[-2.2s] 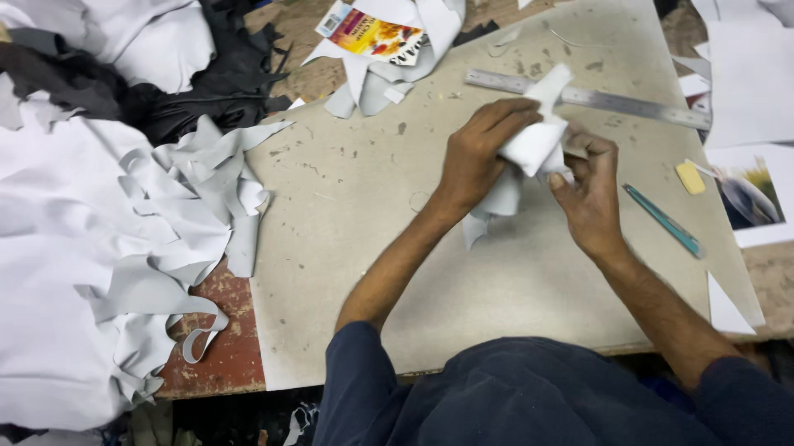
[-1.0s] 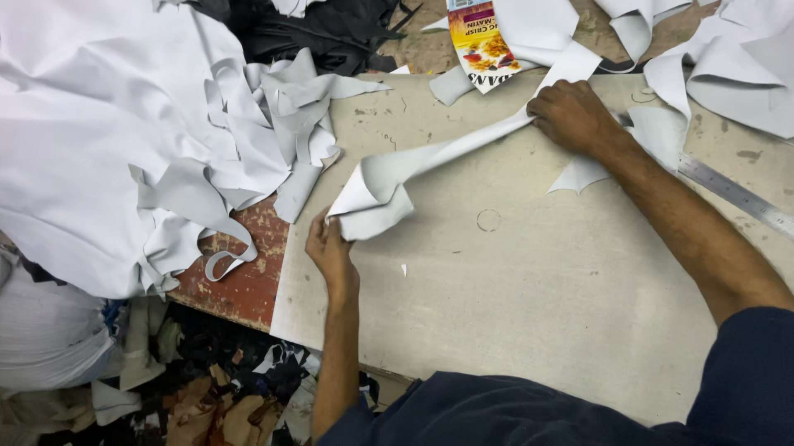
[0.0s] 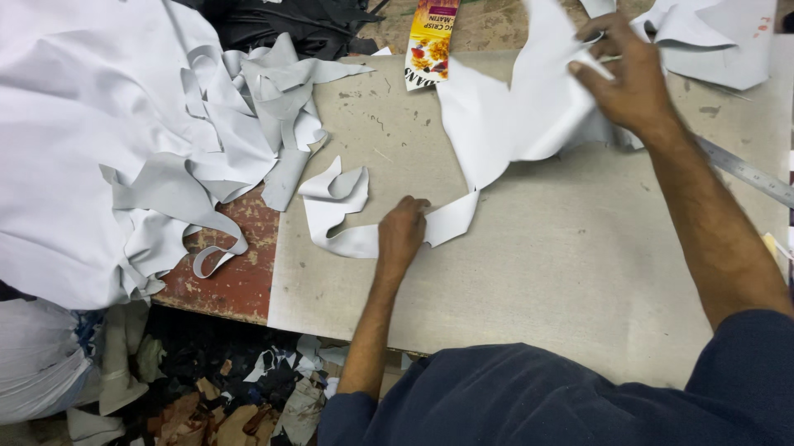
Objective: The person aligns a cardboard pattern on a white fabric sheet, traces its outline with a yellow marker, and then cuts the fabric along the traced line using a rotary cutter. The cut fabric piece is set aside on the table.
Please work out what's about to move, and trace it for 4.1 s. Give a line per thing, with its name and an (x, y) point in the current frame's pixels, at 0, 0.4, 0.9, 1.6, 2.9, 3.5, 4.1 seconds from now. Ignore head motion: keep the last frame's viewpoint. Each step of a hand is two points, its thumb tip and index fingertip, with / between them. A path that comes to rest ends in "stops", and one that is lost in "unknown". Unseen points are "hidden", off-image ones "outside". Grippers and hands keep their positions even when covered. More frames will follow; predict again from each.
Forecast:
white fabric piece with tapered panel and long tail: (689, 25) hidden hidden hidden outside (532, 188) (549, 270)
white fabric offcut with pointed lobes and strip: (502, 124) (586, 241) (586, 271) (534, 215) outside (413, 28) (413, 28)
left hand: (423, 213)/(427, 197) (450, 260)/(440, 227) (442, 288)/(460, 270) (524, 254)/(553, 211) outside (480, 157)/(500, 154) (538, 229)/(520, 209)
right hand: (574, 70)/(583, 42) (653, 287)/(662, 266) (611, 342)/(637, 316) (520, 290)/(540, 230) outside (539, 291)/(527, 282) (535, 356)/(575, 308)

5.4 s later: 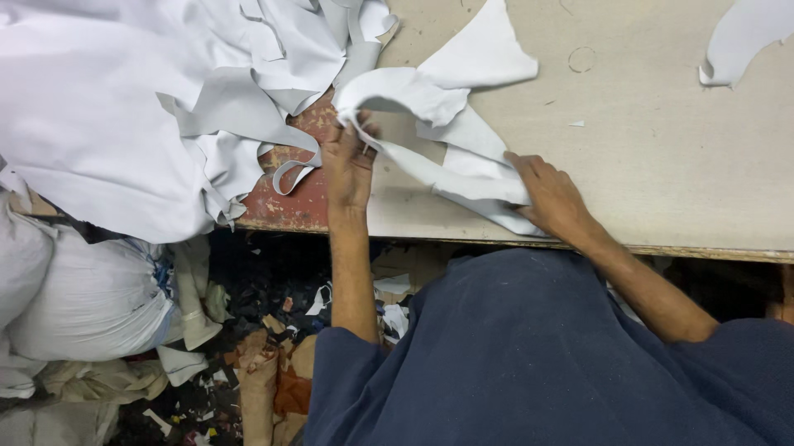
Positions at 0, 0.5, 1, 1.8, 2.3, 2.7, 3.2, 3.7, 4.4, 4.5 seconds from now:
white fabric piece with tapered panel and long tail: (453, 142) (480, 146) (626, 34) (648, 91) (638, 109) (631, 92) (633, 66) (595, 73) (590, 92) (594, 98)
left hand: (350, 126)/(353, 111) (152, 18)/outside (310, 61)/(300, 62) (627, 51)/outside (627, 36)/outside (559, 33)/(544, 2) outside (511, 25)/(498, 25) (496, 40)/(485, 43) (492, 40)/(481, 25)
right hand: (508, 206)/(509, 157) (727, 238)/(723, 222) (752, 28)/outside (668, 211)/(683, 217) (631, 239)/(639, 247) (629, 221)/(656, 207) (646, 164)/(668, 120) (587, 231)/(620, 170) (536, 55)/outside (535, 40)/outside

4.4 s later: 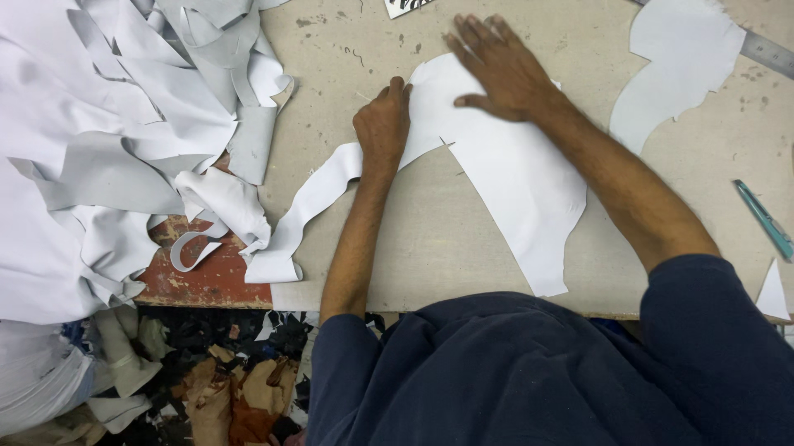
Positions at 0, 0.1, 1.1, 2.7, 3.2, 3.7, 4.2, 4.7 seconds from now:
white fabric piece with tapered panel and long tail: (502, 155) (506, 161) (537, 167) (531, 145) stops
long grey pattern strip: hidden hidden hidden hidden hidden hidden (666, 255) (504, 156)
left hand: (409, 85)/(397, 88) (404, 86)/(391, 71) (535, 134)/(518, 83) outside (725, 302)/(733, 283) (717, 273)/(704, 219) (552, 302)/(550, 275) (466, 65)/(442, 68)
right hand: (449, 109)/(447, 36) (445, 94)/(452, 16) (642, 309)/(597, 231) outside unknown

